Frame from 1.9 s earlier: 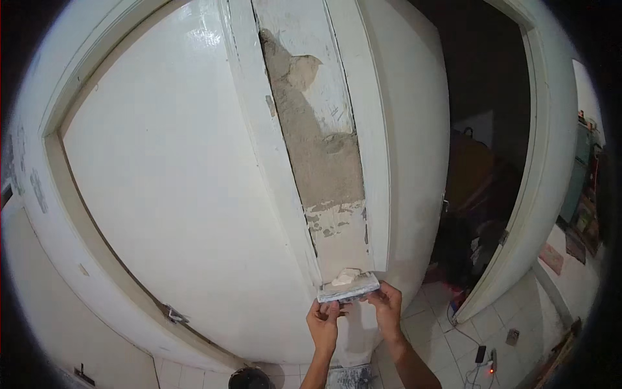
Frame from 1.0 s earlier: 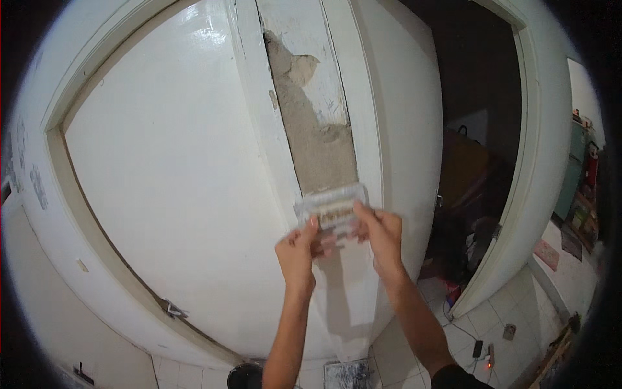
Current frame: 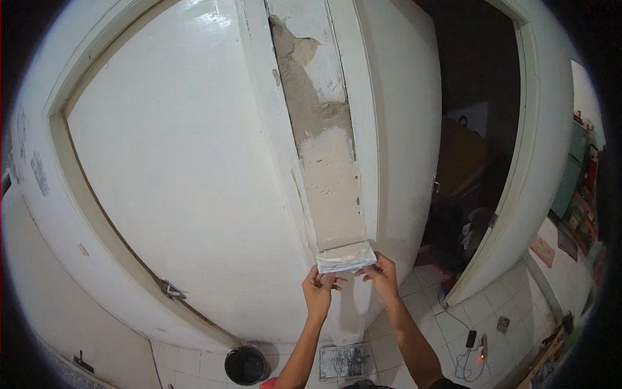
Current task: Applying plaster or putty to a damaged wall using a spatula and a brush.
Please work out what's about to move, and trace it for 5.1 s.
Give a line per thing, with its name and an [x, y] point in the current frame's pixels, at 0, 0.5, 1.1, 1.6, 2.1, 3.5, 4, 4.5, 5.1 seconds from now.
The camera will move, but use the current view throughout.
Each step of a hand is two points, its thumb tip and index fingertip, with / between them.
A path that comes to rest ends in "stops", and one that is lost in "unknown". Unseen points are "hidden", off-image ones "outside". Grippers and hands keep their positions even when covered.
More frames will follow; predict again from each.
wide plastering spatula: [346, 259] [339, 246] [331, 142] [343, 235] [348, 290] [335, 268] [330, 249] [328, 226] [343, 188]
left hand: [334, 272]/[333, 265] [327, 254]/[328, 262] [314, 149]/[317, 166] [322, 254]/[318, 248] [337, 301]/[336, 295] [321, 274]/[321, 274] [318, 257]/[316, 252] [313, 235]/[311, 230] [318, 197]/[314, 187]
right hand: [364, 264]/[361, 258] [359, 246]/[356, 250] [360, 136]/[358, 151] [371, 241]/[367, 232] [363, 295]/[361, 288] [352, 272]/[350, 273] [350, 252]/[350, 252] [350, 231]/[349, 228] [368, 201]/[369, 194]

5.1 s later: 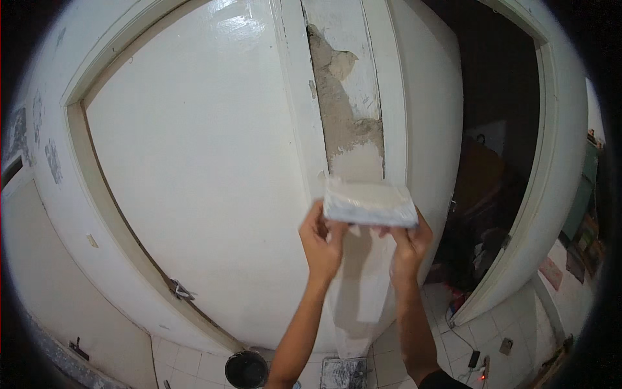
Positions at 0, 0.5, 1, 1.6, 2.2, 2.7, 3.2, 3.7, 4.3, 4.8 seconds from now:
wide plastering spatula: [369, 205] [396, 267] [403, 235] [426, 194] [359, 287] [358, 264] [360, 165] [368, 269] [405, 278] [405, 252]
left hand: [344, 213]/[340, 202] [383, 278]/[382, 273] [389, 246]/[390, 252] [401, 207]/[397, 207] [347, 294]/[345, 301] [344, 272]/[346, 282] [342, 174]/[342, 189] [347, 285]/[346, 274] [373, 315]/[372, 305] [340, 344]/[341, 342]
right hand: [393, 220]/[394, 212] [413, 273]/[411, 268] [424, 236]/[419, 244] [452, 202]/[441, 198] [373, 290]/[372, 292] [377, 265]/[374, 273] [390, 166]/[381, 177] [388, 279]/[387, 264] [407, 285]/[411, 273] [411, 256]/[411, 247]

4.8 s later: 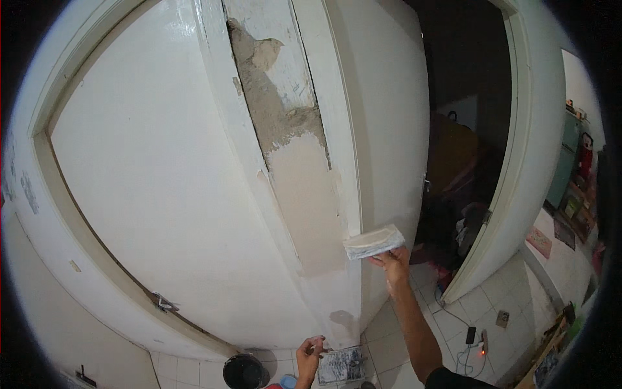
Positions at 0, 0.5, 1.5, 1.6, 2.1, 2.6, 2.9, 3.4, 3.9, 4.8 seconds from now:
wide plastering spatula: [374, 243] [376, 217] [373, 232] [369, 234] [362, 160] [347, 307] [338, 351] [308, 374] outside outside
left hand: [321, 341]/[323, 339] [322, 342]/[323, 338] [322, 352]/[326, 346] [321, 353]/[325, 347] [318, 352]/[322, 348] [327, 339]/[332, 328] [327, 352]/[335, 345] [303, 375]/[305, 370] outside/[334, 387] outside
right hand: [381, 247]/[381, 237] [386, 219]/[385, 208] [387, 230]/[385, 222] [380, 233]/[378, 228] [380, 165]/[376, 163] [359, 311]/[363, 293] [346, 353]/[347, 341] [366, 362]/[367, 358] [362, 357]/[359, 353] [356, 362]/[352, 361]

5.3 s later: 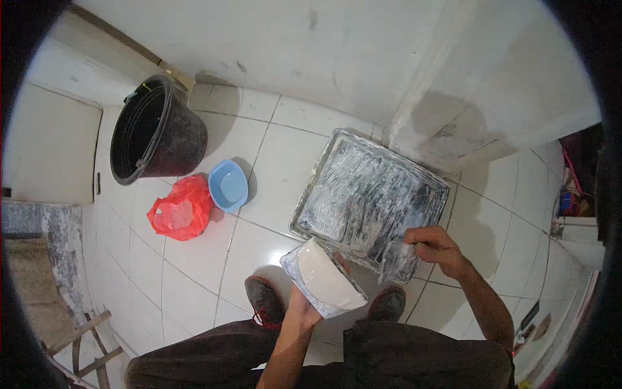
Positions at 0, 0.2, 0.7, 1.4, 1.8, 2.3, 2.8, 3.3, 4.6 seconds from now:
wide plastering spatula: [323, 279] [330, 282] [331, 287] [345, 297] [342, 295] [341, 295] [347, 297] [340, 296] [338, 295]
small putty knife: [398, 253] [375, 263] [413, 228] [414, 222] [404, 241] [398, 253] [421, 229] [414, 242] [401, 258]
left hand: [304, 258]/[323, 249] [311, 260]/[334, 253] [313, 262]/[332, 256] [330, 277]/[354, 271] [330, 276]/[356, 273] [325, 276]/[349, 273] [332, 279]/[354, 278] [322, 281]/[344, 278] [323, 279]/[341, 277]
right hand: [415, 250]/[401, 250] [397, 253]/[385, 259] [419, 225]/[419, 232] [421, 219]/[422, 214] [411, 239]/[412, 235] [404, 252]/[405, 246] [431, 220]/[433, 211] [417, 231]/[426, 223] [407, 250]/[417, 244]

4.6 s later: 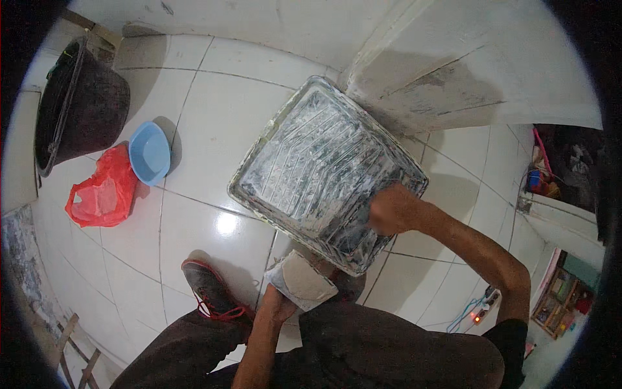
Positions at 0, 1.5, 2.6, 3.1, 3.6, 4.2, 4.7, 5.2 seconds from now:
wide plastering spatula: [300, 280] [298, 282] [290, 289] [283, 281] [286, 293] [293, 290] stops
small putty knife: [367, 233] hidden [340, 254] [350, 270] [341, 254] [360, 233] [355, 246] [362, 232]
left hand: [282, 263]/[301, 257] [281, 264]/[299, 260] [273, 265]/[295, 259] [255, 255]/[283, 248] [262, 262]/[285, 259] [272, 264]/[301, 261] [277, 264]/[308, 257] [280, 263]/[309, 256]
right hand: [376, 226]/[387, 219] [390, 286]/[393, 269] [363, 286]/[359, 266] [369, 262]/[359, 259] [361, 248]/[355, 247] [377, 229]/[379, 224] [374, 241]/[375, 236] [380, 226]/[381, 222]

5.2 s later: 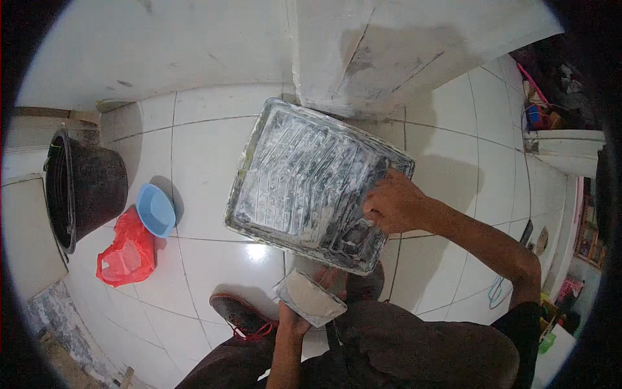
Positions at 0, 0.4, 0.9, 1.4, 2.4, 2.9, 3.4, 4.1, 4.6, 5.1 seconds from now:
small putty knife: [360, 230] [362, 242] [362, 236] [351, 242] [351, 243] [347, 241] [354, 230] [348, 244] [342, 237] [351, 241]
left hand: [289, 277]/[315, 265] [289, 278]/[315, 264] [284, 282]/[307, 270] [287, 278]/[312, 265] [287, 279]/[308, 268] [291, 277]/[310, 267] [280, 279]/[299, 269] [285, 276]/[303, 264] [289, 278]/[306, 267] [284, 279]/[303, 271]
right hand: [376, 221]/[376, 216] [376, 242]/[371, 228] [380, 231]/[380, 223] [368, 240]/[366, 229] [363, 233]/[360, 228] [359, 232]/[353, 226] [374, 230]/[363, 218] [363, 237]/[361, 233] [360, 230]/[353, 223] [371, 233]/[365, 224]

